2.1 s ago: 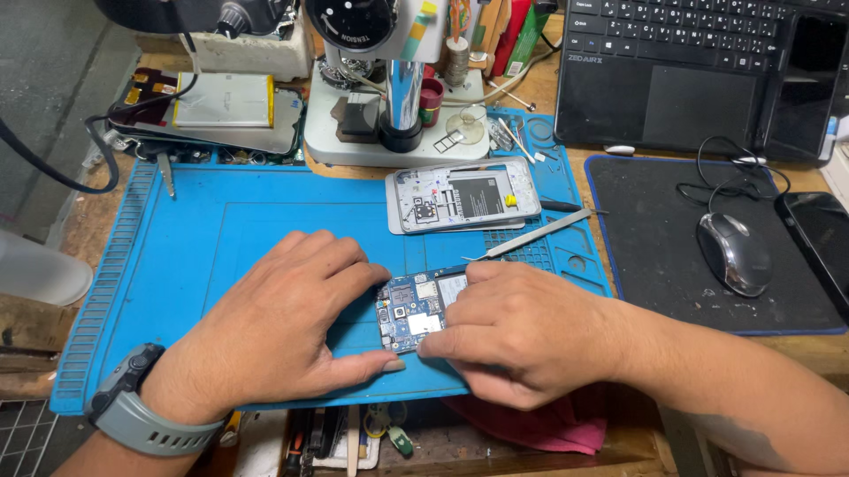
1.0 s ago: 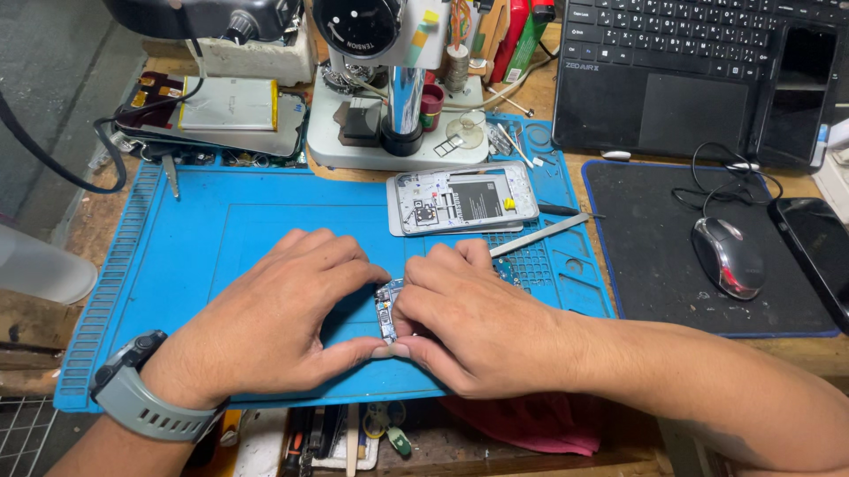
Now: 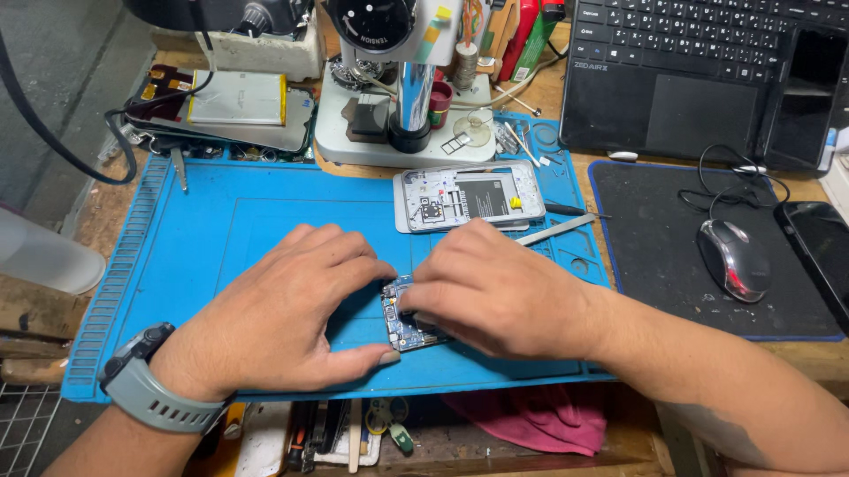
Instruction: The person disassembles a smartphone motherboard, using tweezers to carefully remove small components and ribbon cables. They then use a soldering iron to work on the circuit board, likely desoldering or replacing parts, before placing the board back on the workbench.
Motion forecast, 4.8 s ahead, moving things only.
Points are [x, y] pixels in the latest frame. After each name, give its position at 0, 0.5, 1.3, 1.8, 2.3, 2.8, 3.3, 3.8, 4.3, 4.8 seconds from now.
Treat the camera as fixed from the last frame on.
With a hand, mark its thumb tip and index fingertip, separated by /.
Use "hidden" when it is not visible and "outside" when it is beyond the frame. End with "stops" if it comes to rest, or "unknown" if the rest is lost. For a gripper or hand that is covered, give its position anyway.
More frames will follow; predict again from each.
opened smartphone with blue motherboard: [403, 315] [397, 309] [398, 308] [401, 309] [453, 306] [453, 304] [437, 315] [425, 315] [420, 315] [417, 316]
curved metal tweezers: [547, 233] [547, 233] [547, 233] [547, 233] [515, 242] [497, 243] [512, 244] [523, 241] [476, 250] [476, 250]
left hand: [384, 356]/[387, 278] [385, 356]/[382, 278] [387, 353]/[382, 281] [373, 347]/[385, 276] [393, 361]/[382, 282] [399, 363]/[377, 286] [386, 373]/[384, 272] [370, 360]/[365, 278] [372, 360]/[374, 273] [373, 360]/[374, 278]
right hand: [431, 329]/[405, 306] [434, 340]/[403, 318] [434, 351]/[405, 318] [419, 358]/[412, 328] [490, 258]/[480, 232] [491, 267]/[483, 243] [526, 282]/[518, 244] [526, 264]/[530, 231] [507, 350]/[476, 324] [499, 332]/[470, 306]

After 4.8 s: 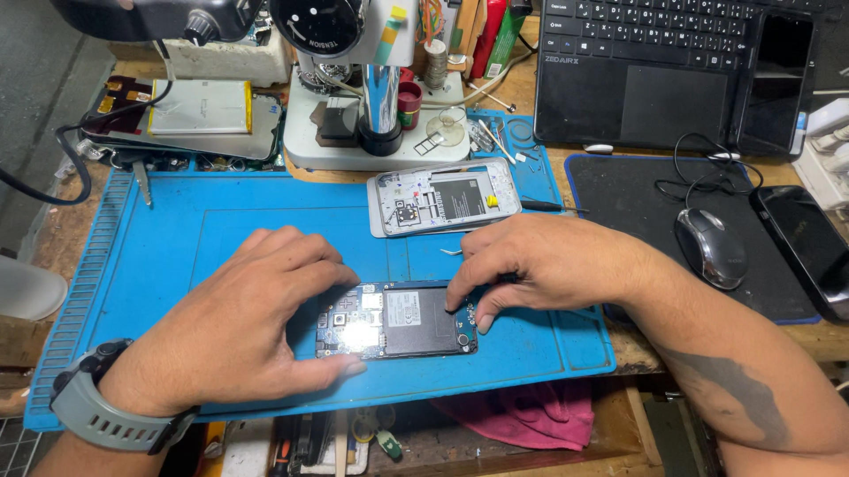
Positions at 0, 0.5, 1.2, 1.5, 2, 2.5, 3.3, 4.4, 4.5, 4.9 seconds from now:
opened smartphone with blue motherboard: [395, 321] [396, 320] [397, 319] [392, 326] [368, 337] [359, 339] [358, 335] [358, 332] [357, 332] [367, 351]
left hand: [351, 368]/[350, 285] [352, 366]/[353, 283] [352, 367]/[354, 283] [347, 370]/[353, 287] [356, 390]/[366, 290] [344, 387]/[362, 291] [345, 379]/[359, 289] [345, 382]/[353, 283] [346, 381]/[356, 283] [348, 393]/[371, 300]
right hand: [479, 333]/[449, 308] [479, 327]/[448, 306] [480, 327]/[450, 307] [480, 338]/[449, 318] [448, 367]/[422, 345] [458, 351]/[432, 349] [454, 342]/[432, 342] [438, 371]/[417, 336] [440, 370]/[420, 336] [438, 398]/[428, 356]

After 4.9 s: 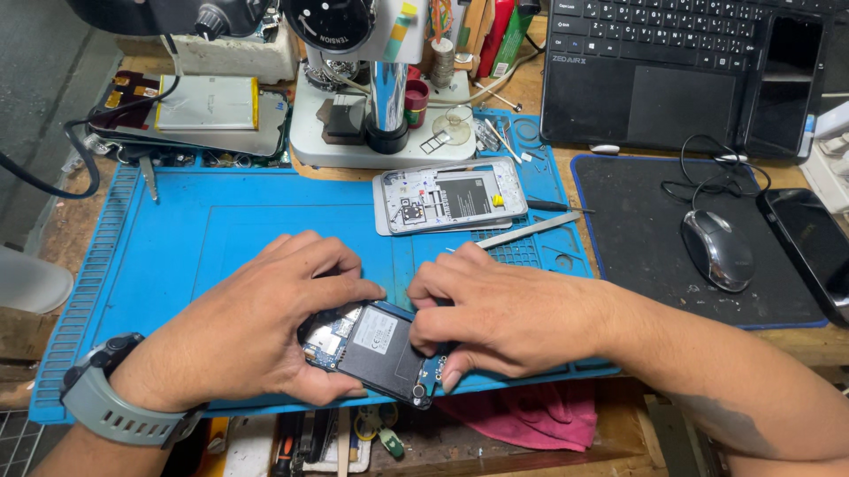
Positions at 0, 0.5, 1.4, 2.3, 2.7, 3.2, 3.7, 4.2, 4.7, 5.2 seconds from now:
opened smartphone with blue motherboard: [373, 347] [376, 343] [398, 328] [411, 315] [411, 315] [413, 316] [416, 305] [427, 287] stops
left hand: [353, 390]/[377, 297] [360, 391]/[380, 295] [386, 382]/[358, 276] [382, 360]/[361, 282] [379, 364]/[362, 284] [380, 368]/[363, 274] [379, 350]/[364, 270] [371, 339]/[352, 243] [374, 334]/[340, 243] [389, 344]/[344, 252]
right hand: [444, 395]/[434, 354] [450, 376]/[435, 344] [426, 312]/[422, 290] [446, 288]/[447, 279] [446, 290]/[447, 280] [447, 291]/[447, 278] [446, 287]/[446, 268] [458, 268]/[460, 252] [459, 267]/[461, 249] [446, 284]/[441, 240]

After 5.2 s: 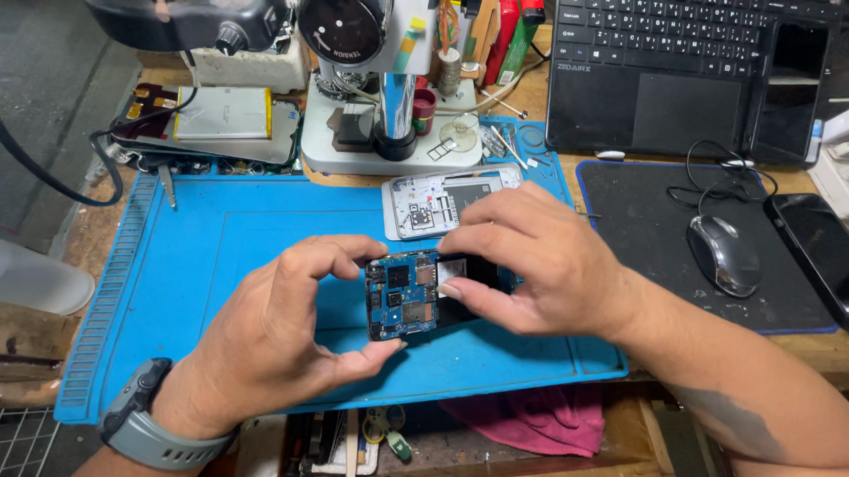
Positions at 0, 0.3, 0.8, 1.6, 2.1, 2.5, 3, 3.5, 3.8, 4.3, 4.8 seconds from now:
opened smartphone with blue motherboard: [427, 290] [403, 304] [427, 297] [445, 306] [410, 280] [309, 263] [316, 275] [350, 305] [370, 319] stops
curved metal tweezers: [569, 227] [569, 227] [569, 227] [569, 227] [569, 227] [529, 244] [500, 256] [478, 233] [459, 241] [477, 253] [480, 257]
left hand: [394, 348]/[351, 257] [401, 360]/[343, 283] [421, 368]/[357, 304] [410, 373]/[379, 343] [384, 342]/[291, 245] [230, 194]/[241, 176] [327, 258]/[329, 215] [339, 302]/[367, 238] [356, 325]/[378, 269] [390, 362]/[388, 245] [389, 361]/[386, 247]
right hand: [450, 289]/[446, 246] [418, 311]/[416, 285] [439, 312]/[414, 310] [427, 345]/[416, 343] [481, 222]/[479, 183] [507, 267]/[508, 242] [507, 266]/[509, 249] [490, 255]/[481, 226] [472, 251]/[457, 236] [473, 269]/[472, 247] [475, 274]/[481, 254]

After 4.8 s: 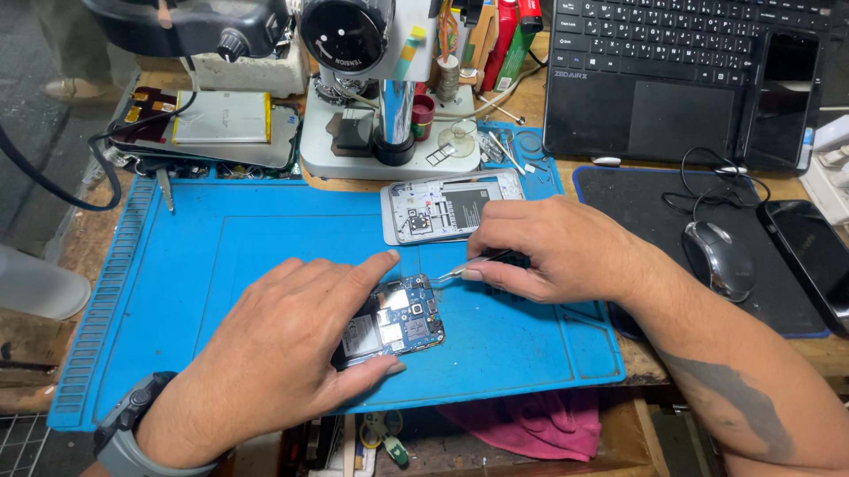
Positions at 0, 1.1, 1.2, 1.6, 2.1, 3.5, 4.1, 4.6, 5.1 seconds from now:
opened smartphone with blue motherboard: [375, 323] [373, 327] [374, 326] [374, 327] [380, 326] [378, 312] [374, 313] [377, 306] [379, 307]
curved metal tweezers: [480, 262] [456, 270] [453, 272] [443, 269] [515, 177] [495, 265] [492, 277] [479, 299] [475, 296]
left hand: [390, 365]/[387, 252] [393, 355]/[366, 272] [397, 356]/[365, 269] [399, 356]/[364, 273] [396, 361]/[379, 276] [388, 349]/[375, 237] [386, 351]/[376, 218] [388, 343]/[377, 224] [355, 354]/[344, 323]
right hand: [475, 279]/[480, 259] [462, 285]/[461, 263] [459, 287]/[459, 266] [458, 285]/[453, 266] [523, 186]/[529, 174] [494, 284]/[509, 262] [492, 295]/[508, 275] [484, 321]/[496, 292] [476, 329]/[472, 292]

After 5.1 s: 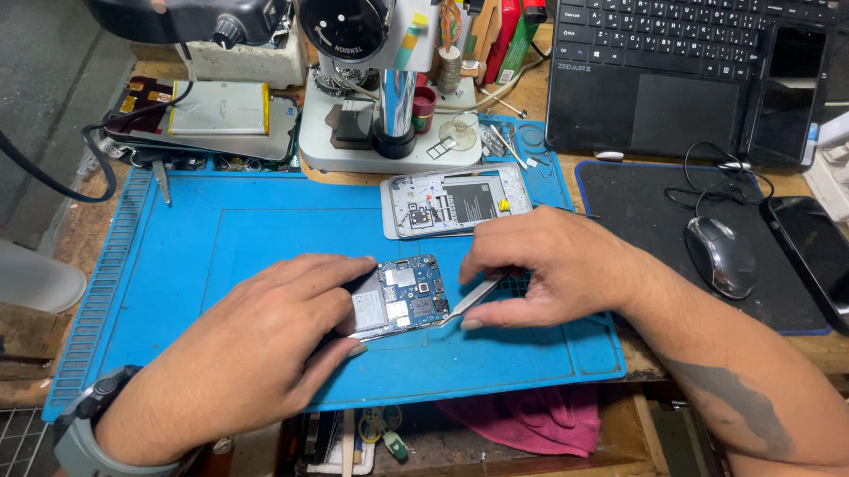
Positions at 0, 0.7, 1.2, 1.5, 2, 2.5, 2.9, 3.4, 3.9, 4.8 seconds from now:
opened smartphone with blue motherboard: [379, 302] [379, 304] [377, 302] [376, 301] [376, 302] [378, 304] [380, 298] [379, 298] [391, 292] [410, 280]
curved metal tweezers: [479, 293] [449, 328] [454, 322] [455, 320] [456, 322] [463, 311] [478, 249] [477, 241] [475, 223] [472, 227]
left hand: [355, 350]/[344, 319] [358, 353]/[351, 314] [338, 354]/[324, 325] [337, 355]/[319, 327] [337, 358]/[347, 334] [364, 358]/[346, 336] [363, 342]/[344, 325] [361, 342]/[346, 312] [369, 335]/[363, 302] [371, 327]/[366, 305]
right hand: [479, 326]/[475, 288] [459, 334]/[424, 317] [465, 334]/[426, 316] [466, 334]/[424, 315] [464, 336]/[424, 318] [465, 336]/[434, 305] [476, 272]/[484, 247] [481, 256]/[483, 237] [488, 230]/[491, 215] [480, 237]/[489, 211]

